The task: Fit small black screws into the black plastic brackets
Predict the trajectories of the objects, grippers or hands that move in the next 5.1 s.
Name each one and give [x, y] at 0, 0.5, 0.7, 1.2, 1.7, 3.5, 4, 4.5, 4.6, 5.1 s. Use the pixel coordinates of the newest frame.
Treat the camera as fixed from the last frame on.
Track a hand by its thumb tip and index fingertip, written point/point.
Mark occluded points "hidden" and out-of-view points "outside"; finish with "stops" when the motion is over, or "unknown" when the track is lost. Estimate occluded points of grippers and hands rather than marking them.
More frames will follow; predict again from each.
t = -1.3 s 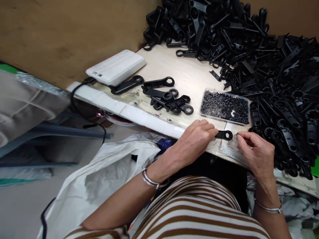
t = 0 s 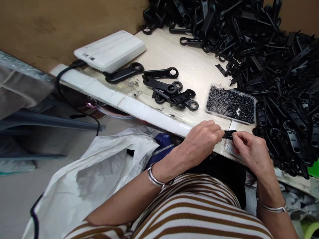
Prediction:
black plastic bracket: [227, 134] [227, 134] [225, 135] [235, 134] [239, 135] hidden hidden hidden hidden hidden
black plastic bracket: [182, 97] [182, 97] [182, 97] [182, 97] [182, 97] [182, 97] [189, 110] [199, 112] [203, 112] [228, 131]
left hand: [219, 138]/[218, 140] [219, 137]/[217, 142] [220, 137]/[218, 141] [228, 138]/[227, 141] [231, 143]/[233, 147] [185, 106]/[186, 100] [189, 117]/[196, 115] [196, 116]/[206, 109] [199, 116]/[209, 105] [226, 136]/[237, 127]
right hand: [234, 136]/[233, 146] [234, 136]/[232, 144] [237, 139]/[230, 142] [239, 137]/[244, 126] [239, 135]/[243, 128] unknown

